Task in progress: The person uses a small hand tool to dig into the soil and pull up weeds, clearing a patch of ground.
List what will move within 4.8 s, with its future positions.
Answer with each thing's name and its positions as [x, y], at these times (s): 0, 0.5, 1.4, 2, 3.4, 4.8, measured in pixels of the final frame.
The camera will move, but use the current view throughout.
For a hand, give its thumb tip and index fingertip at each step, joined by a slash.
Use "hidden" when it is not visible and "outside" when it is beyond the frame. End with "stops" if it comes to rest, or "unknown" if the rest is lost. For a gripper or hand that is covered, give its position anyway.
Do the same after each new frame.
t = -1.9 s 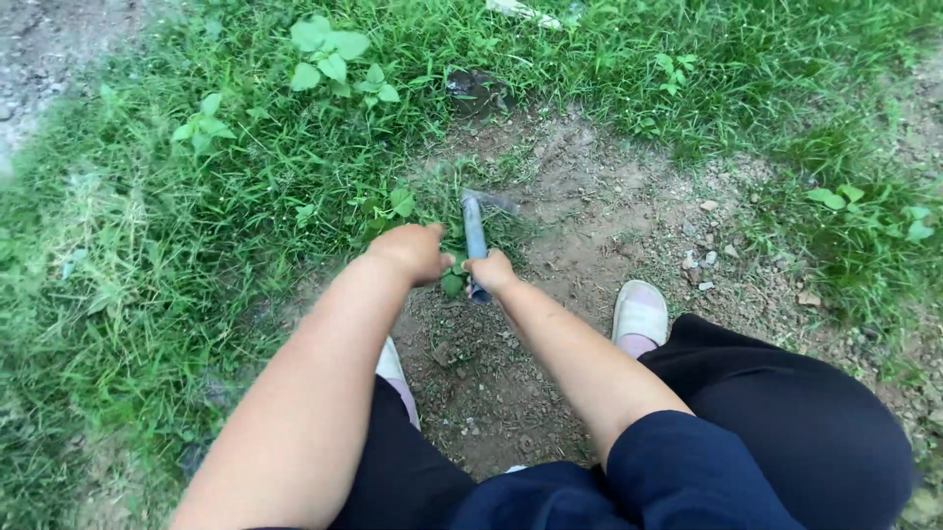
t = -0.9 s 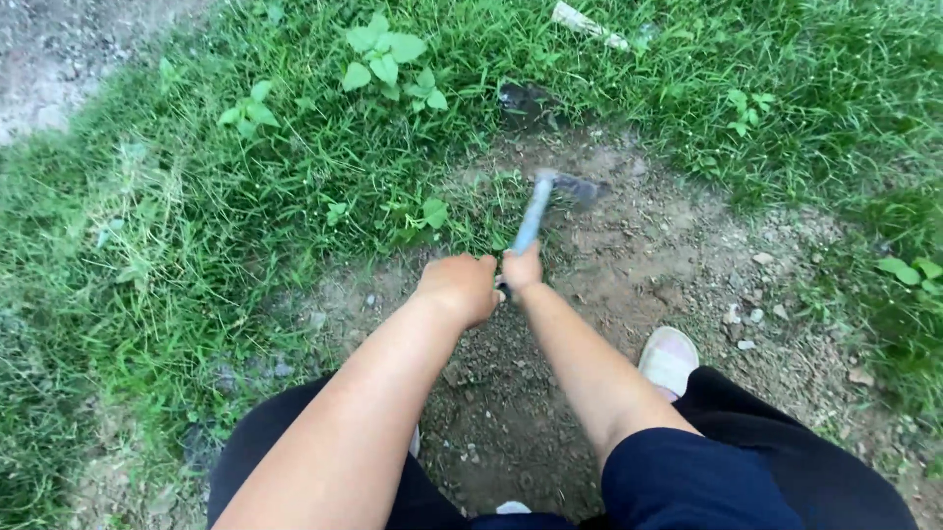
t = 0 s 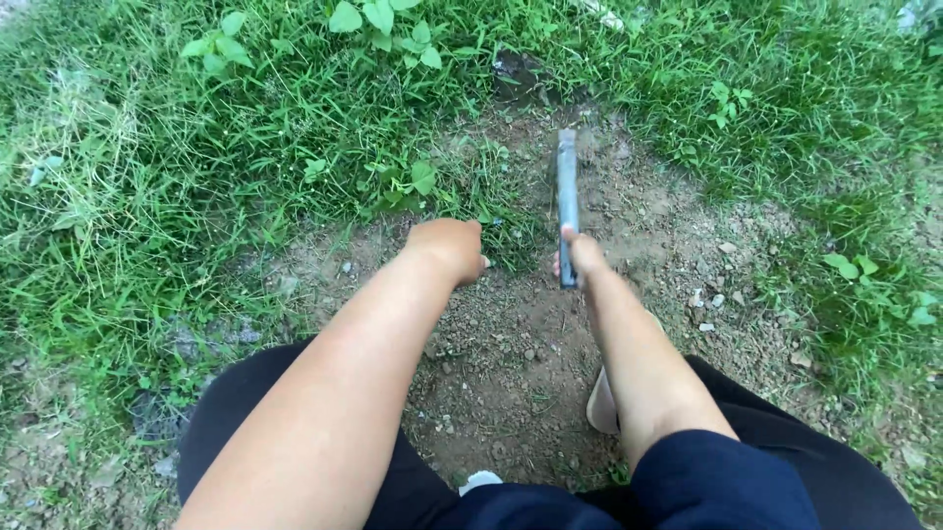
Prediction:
small hand hoe with grey handle: [567, 194] [646, 104] [616, 128] [557, 208] [554, 237] [582, 195]
left hand: [483, 265]/[467, 241] [478, 269]/[466, 243] [477, 271]/[463, 249] [480, 272]/[468, 247] [477, 274]/[460, 249] [462, 283]/[445, 253]
right hand: [567, 228]/[561, 242] [646, 150]/[616, 170] [619, 155]/[600, 179] [561, 237]/[548, 253] [549, 250]/[533, 265] [553, 238]/[563, 231]

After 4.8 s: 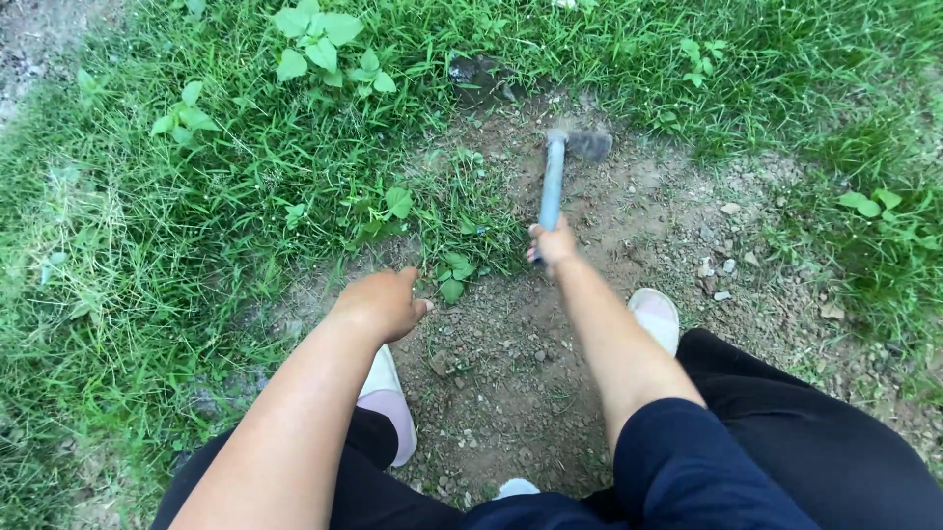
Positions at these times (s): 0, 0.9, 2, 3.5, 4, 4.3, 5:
small hand hoe with grey handle: [554, 180] [613, 88] [590, 165] [637, 188] [544, 222] [558, 204] [605, 203]
left hand: [428, 306]/[408, 277] [431, 305]/[413, 281] [438, 302]/[422, 278] stops
right hand: [533, 229]/[543, 219] [622, 122]/[602, 138] [605, 177]/[592, 206] [629, 220]/[605, 234] [542, 251]/[531, 266] [553, 244]/[539, 256] [602, 233]/[573, 251]

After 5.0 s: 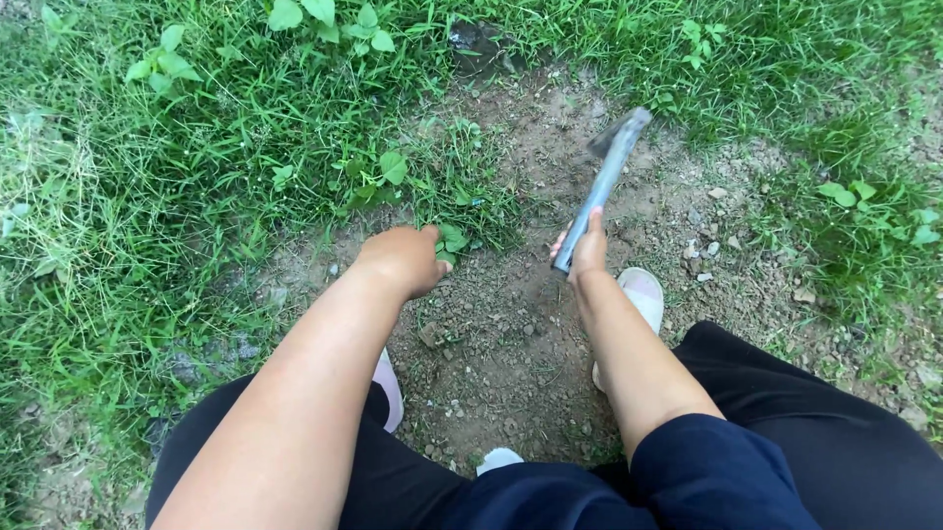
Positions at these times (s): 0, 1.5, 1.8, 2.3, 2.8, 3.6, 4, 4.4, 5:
small hand hoe with grey handle: [607, 180] [626, 132] [631, 110] [666, 89] [665, 147] [623, 142] [655, 143] [560, 210] [472, 182]
left hand: [444, 269]/[432, 238] [430, 270]/[412, 246] [429, 267]/[413, 240] [428, 268]/[414, 237] [426, 268]/[410, 237] [432, 262]/[414, 239] [428, 265]/[412, 238] [433, 259]/[412, 236] [345, 201]/[319, 183]
right hand: [603, 209]/[573, 227] [627, 162]/[601, 186] [627, 141]/[606, 165] [656, 134]/[636, 151] [670, 173]/[642, 197] [624, 165]/[598, 186] [636, 177]/[629, 192] [525, 221]/[523, 226] [472, 231]/[480, 225]

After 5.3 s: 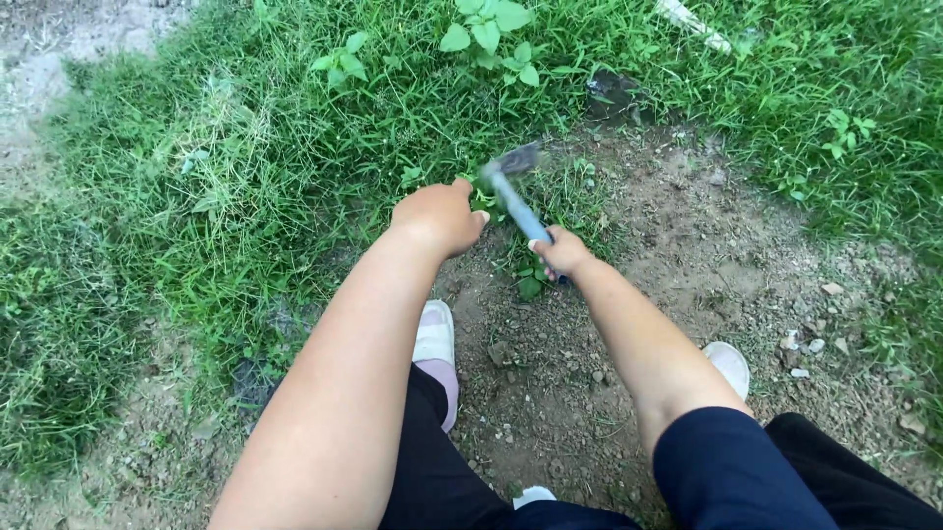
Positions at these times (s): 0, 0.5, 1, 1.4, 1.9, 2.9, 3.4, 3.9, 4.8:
small hand hoe with grey handle: [517, 206] [623, 223] [539, 258] [644, 243] [546, 281] [578, 207] [663, 210] [562, 270] [563, 327]
clump of loose grass and weeds: [560, 218] [590, 232] [589, 221] [622, 229] [634, 236] stops
left hand: [482, 218]/[461, 192] [490, 220]/[469, 199] [507, 230]/[488, 207] [494, 233]/[471, 209] [510, 233]/[490, 208] [500, 236]/[476, 213] [494, 230]/[470, 206] [509, 232]/[485, 203] [511, 234]/[490, 206]
right hand: [531, 247]/[539, 239] [655, 260]/[663, 253] [572, 282]/[576, 261] [689, 278]/[694, 264] [591, 302]/[591, 278] [620, 236]/[616, 226] [698, 239]/[701, 229] [607, 294]/[609, 274] [618, 348]/[614, 321]

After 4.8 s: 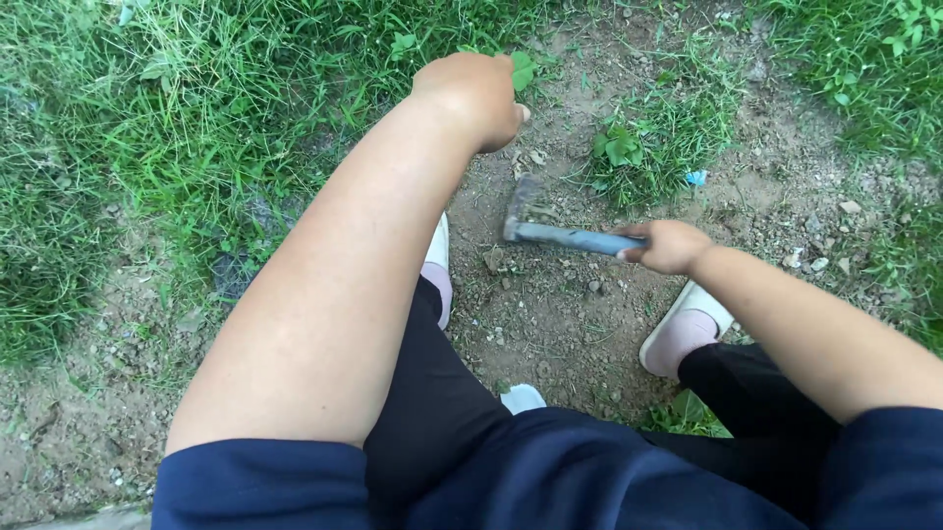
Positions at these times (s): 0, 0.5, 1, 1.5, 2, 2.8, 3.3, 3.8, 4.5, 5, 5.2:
small hand hoe with grey handle: [563, 237] [536, 240] [617, 206] [570, 206] [670, 158] [548, 190] [535, 212] [542, 208] [722, 153] [774, 135] [752, 117]
clump of loose grass and weeds: [660, 140] [660, 140] [660, 140] [660, 140] [687, 136] [675, 160] stops
left hand: [519, 116]/[494, 82] [532, 113]/[508, 81] [519, 124]/[493, 91] [523, 123]/[501, 93] [529, 106]/[507, 76] [539, 101]/[518, 93] [548, 104]/[522, 95] [524, 113]/[498, 86] [527, 109]/[499, 74] [395, 114]/[365, 44] [297, 213]/[273, 180]
right hand: [620, 259]/[617, 232] [590, 263]/[583, 238] [676, 237]/[674, 217] [626, 231]/[624, 205] [680, 219]/[681, 217] [573, 233]/[575, 252] [562, 247]/[580, 261] [588, 254]/[604, 238] [756, 215]/[780, 185] [805, 177]/[790, 181] [775, 184]/[775, 173]

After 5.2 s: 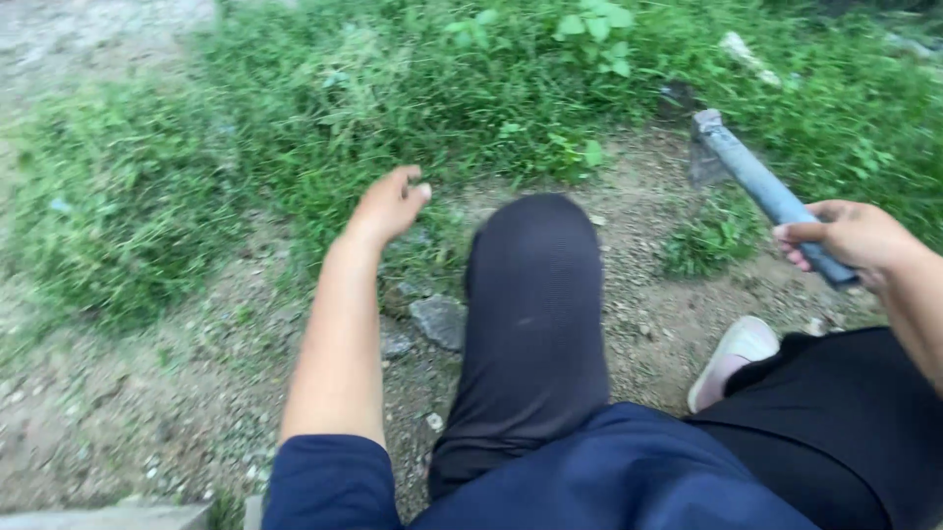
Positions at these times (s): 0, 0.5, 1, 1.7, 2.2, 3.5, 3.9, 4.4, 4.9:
small hand hoe with grey handle: [762, 185] [682, 99] [604, 36] [615, 105] [576, 14] [579, 166] [591, 53] [597, 178] [561, 32]
small broad-leaved weed: [585, 155] [585, 155] [585, 155] [585, 155] [585, 155] [551, 183] [544, 158] stops
left hand: [428, 191]/[415, 170] [409, 263]/[400, 249] [358, 212]/[344, 186] [475, 189]/[458, 166] [469, 215]/[457, 195] [465, 213]/[459, 196] [471, 208]/[461, 193] [468, 212]/[462, 196] [466, 213]/[457, 196]
right hand: [781, 233]/[782, 230] [703, 144]/[705, 136] [599, 69]/[603, 77] [631, 136]/[632, 140] [583, 71]/[587, 69] [601, 198]/[613, 212] [603, 107]/[605, 118] [617, 207]/[628, 221] [576, 85]/[578, 100]

